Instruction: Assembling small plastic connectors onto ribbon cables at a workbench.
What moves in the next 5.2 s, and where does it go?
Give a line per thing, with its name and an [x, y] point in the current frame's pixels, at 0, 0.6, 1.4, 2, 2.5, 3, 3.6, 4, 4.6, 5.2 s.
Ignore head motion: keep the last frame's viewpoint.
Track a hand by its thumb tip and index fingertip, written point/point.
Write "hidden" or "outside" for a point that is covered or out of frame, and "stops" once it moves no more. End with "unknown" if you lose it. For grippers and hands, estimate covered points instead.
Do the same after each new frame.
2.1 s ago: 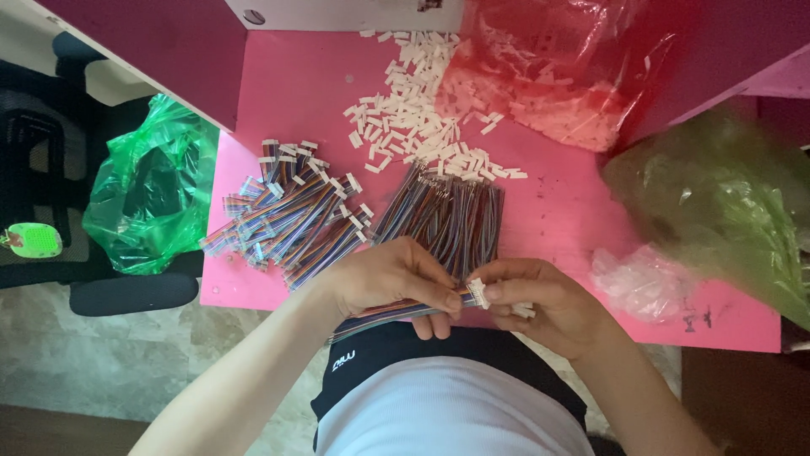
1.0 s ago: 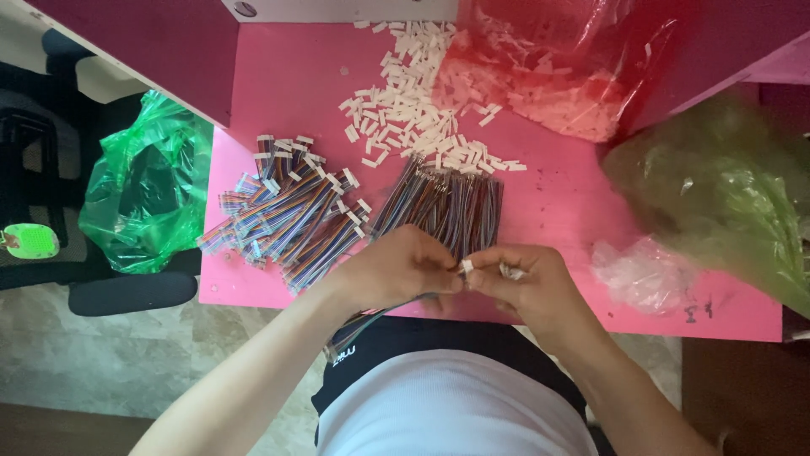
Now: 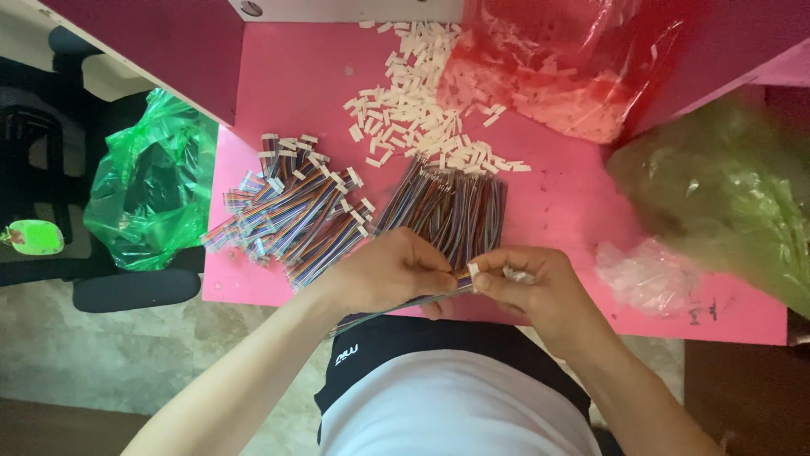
multicolored ribbon cable: [400, 304] [402, 289] [400, 280] [397, 280] [310, 224] hidden hidden hidden hidden hidden
multicolored ribbon cable: hidden hidden hidden hidden hidden [441, 229] [457, 236] [459, 213] [433, 221] [424, 225]
small white plastic connector: [473, 274] [469, 271] [465, 267] [461, 262] [333, 186] hidden hidden hidden hidden hidden
handful of white plastic connectors: [515, 274] [507, 270] [506, 269] [501, 267] hidden hidden [469, 328] hidden hidden hidden
left hand: [452, 287]/[447, 305] [450, 276]/[446, 276] [450, 277]/[446, 276] [449, 272]/[444, 272] [333, 208]/[322, 183] [426, 267]/[426, 259] [444, 262]/[455, 269] [433, 292]/[457, 277] [426, 284]/[451, 274] [419, 291]/[442, 296]
right hand: [479, 278]/[470, 270] [474, 277]/[466, 271] [471, 273]/[468, 269] [471, 268]/[464, 261] [483, 269]/[496, 269] [452, 269]/[476, 276] [457, 289]/[446, 296] [452, 292]/[437, 295] [438, 294]/[435, 308] [429, 297]/[423, 296]

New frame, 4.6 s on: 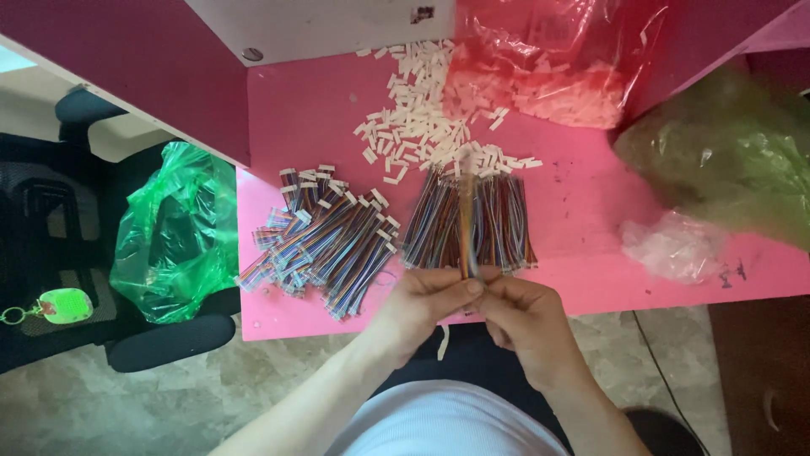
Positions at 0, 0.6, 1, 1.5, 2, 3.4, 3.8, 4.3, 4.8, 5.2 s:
multicolored ribbon cable: [467, 225] [458, 231] [430, 254] [442, 306] [431, 309] [427, 295] [425, 298] stops
left hand: [475, 286]/[493, 273] [467, 294]/[488, 296] [423, 240]/[444, 239] [464, 273]/[470, 280] [465, 280]/[469, 286] [456, 262]/[466, 265] [454, 254]/[463, 264] [455, 259]/[469, 264] [449, 251]/[461, 258] [451, 256]/[461, 265]
right hand: [481, 295]/[480, 308] [473, 299]/[466, 299] [462, 320]/[464, 332] [501, 247]/[480, 260] [485, 239]/[473, 261] [468, 237]/[457, 236] [470, 230]/[454, 236] [460, 226]/[445, 231] [469, 220]/[457, 235] [466, 226]/[459, 227]

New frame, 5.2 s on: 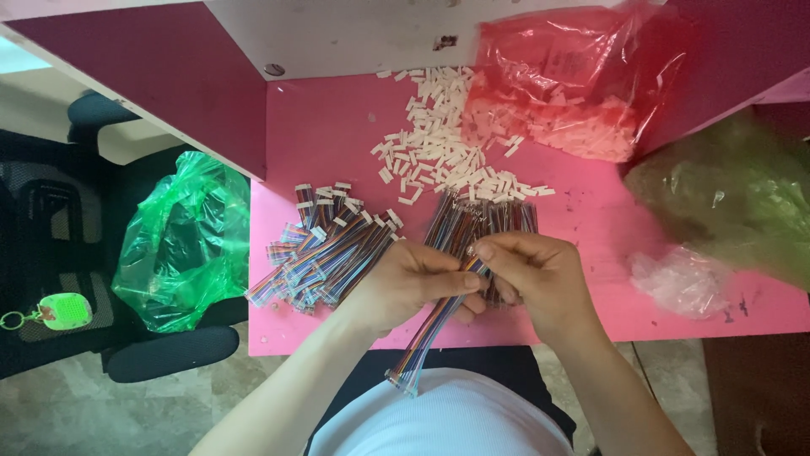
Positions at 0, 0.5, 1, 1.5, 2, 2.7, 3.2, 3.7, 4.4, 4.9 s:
multicolored ribbon cable: [437, 317] [438, 317] [439, 316] [436, 321] [426, 308] [412, 319] [361, 278] [349, 301] [395, 330] [377, 332]
handful of white plastic connectors: hidden hidden hidden hidden hidden [504, 300] hidden hidden [482, 293] [502, 325]
left hand: [473, 278]/[480, 287] [474, 280]/[478, 291] [475, 280]/[478, 287] [476, 278]/[480, 287] [469, 263]/[479, 275] [455, 292]/[463, 296] [384, 234]/[397, 241] [376, 259]/[387, 266] [442, 316]/[447, 326] [438, 319]/[442, 332]
right hand: [486, 248]/[477, 248] [505, 247]/[475, 256] [490, 252]/[472, 265] [485, 246]/[470, 252] [484, 246]/[463, 250] [491, 276]/[476, 264] [436, 278]/[440, 271] [410, 263]/[415, 259] [465, 298]/[443, 267] [482, 306]/[461, 295]

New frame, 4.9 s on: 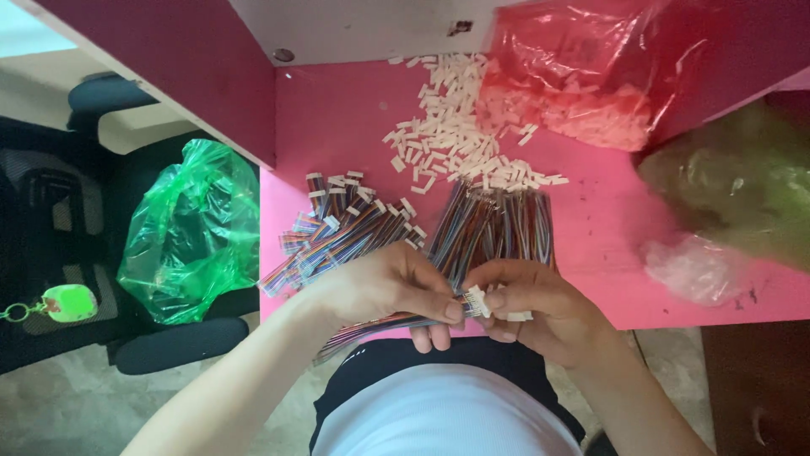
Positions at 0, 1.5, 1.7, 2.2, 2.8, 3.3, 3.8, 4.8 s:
multicolored ribbon cable: [392, 323] [382, 317] [381, 316] [392, 311] [411, 303] [411, 297] [407, 298] hidden
small white plastic connector: [477, 301] [462, 291] [459, 296] [467, 298] [471, 292] [479, 286] [471, 287] hidden
handful of white plastic connectors: [516, 315] [508, 287] [503, 292] [510, 293] [512, 285] [519, 282] [509, 286] [512, 319]
left hand: [454, 310]/[457, 323] [451, 307]/[445, 317] [452, 313]/[442, 321] [452, 306]/[445, 323] [450, 284]/[444, 294] [462, 289]/[455, 297] [463, 301]/[448, 301] [468, 296]/[463, 287]
right hand: [496, 297]/[474, 286] [472, 295]/[458, 280] [462, 304]/[456, 293] [471, 302]/[464, 292] [481, 293]/[471, 285] [483, 287]/[476, 282] [477, 287]/[471, 283] [500, 280]/[493, 291]

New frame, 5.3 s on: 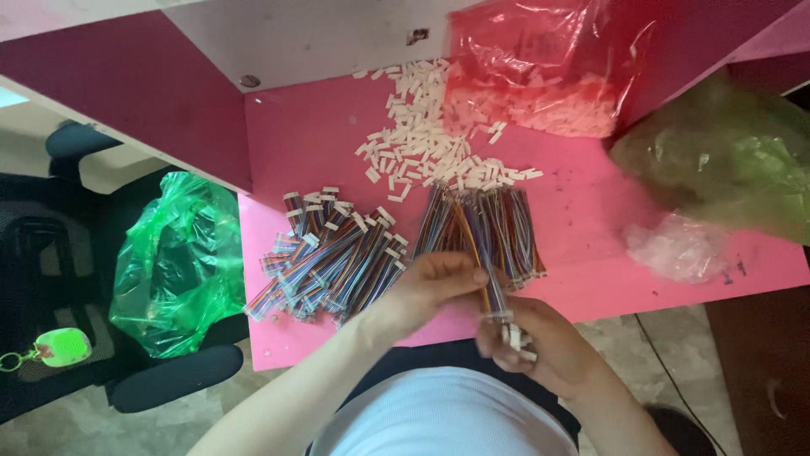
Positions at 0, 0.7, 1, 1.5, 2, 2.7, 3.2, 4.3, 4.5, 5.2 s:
multicolored ribbon cable: [483, 260] [451, 249] [445, 270] [435, 316] [415, 320] [406, 315] [407, 333] [394, 324] [392, 324] [393, 314]
small white plastic connector: hidden hidden hidden hidden hidden [481, 277] [480, 312] [470, 296] [469, 295] [464, 292]
handful of white plastic connectors: [518, 341] hidden hidden hidden hidden [502, 294] [465, 291] [503, 318] [512, 320] [505, 293]
left hand: [483, 277]/[499, 281] [457, 252]/[472, 257] [443, 223]/[457, 222] [470, 279]/[478, 283] [465, 278]/[475, 289] [452, 283]/[460, 293] [459, 317]/[468, 325] [450, 303]/[452, 316] [452, 306]/[448, 320] [454, 301]/[447, 310]
right hand: [508, 303]/[496, 309] [472, 314]/[459, 325] [457, 330]/[443, 343] [491, 251]/[476, 258] [480, 264]/[457, 262] [499, 276]/[473, 261] [480, 293]/[456, 275] [486, 291]/[461, 287] [486, 292]/[467, 285] [474, 291]/[467, 291]

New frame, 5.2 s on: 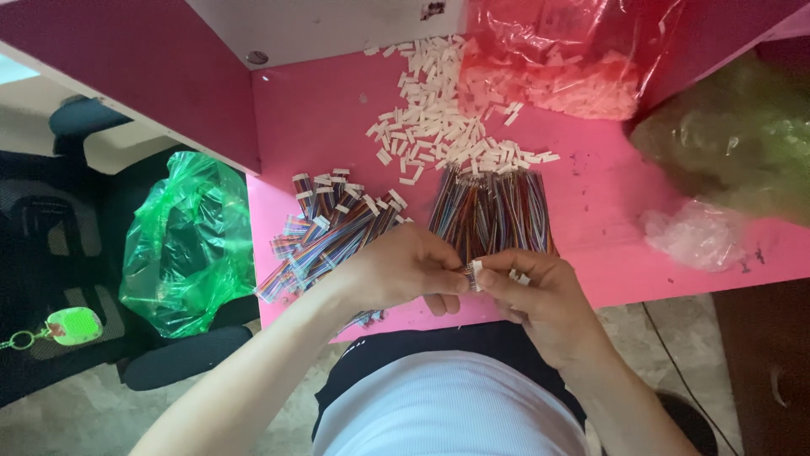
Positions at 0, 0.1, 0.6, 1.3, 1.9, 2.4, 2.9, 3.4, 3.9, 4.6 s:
multicolored ribbon cable: [402, 296] [406, 295] [408, 299] [413, 299] [411, 292] [410, 282] [408, 278] [409, 277] [404, 284] [395, 265]
small white plastic connector: [476, 275] [483, 275] [477, 279] [479, 277] [477, 276] [478, 269] [474, 269] [476, 267] [470, 269] [418, 230]
left hand: [465, 284]/[458, 293] [470, 287]/[464, 295] [457, 284]/[455, 299] [462, 279]/[461, 291] [453, 275]/[450, 286] [456, 264]/[452, 266] [449, 272]/[442, 272] [457, 278]/[454, 279] [459, 278]/[453, 288] [427, 235]/[427, 220]
right hand: [486, 274]/[478, 274] [490, 276]/[481, 271] [484, 280]/[480, 276] [487, 277]/[479, 273] [485, 275]/[473, 270] [482, 272]/[480, 270] [482, 270]/[475, 268] [483, 270]/[479, 268] [482, 268]/[475, 264] [520, 256]/[546, 256]

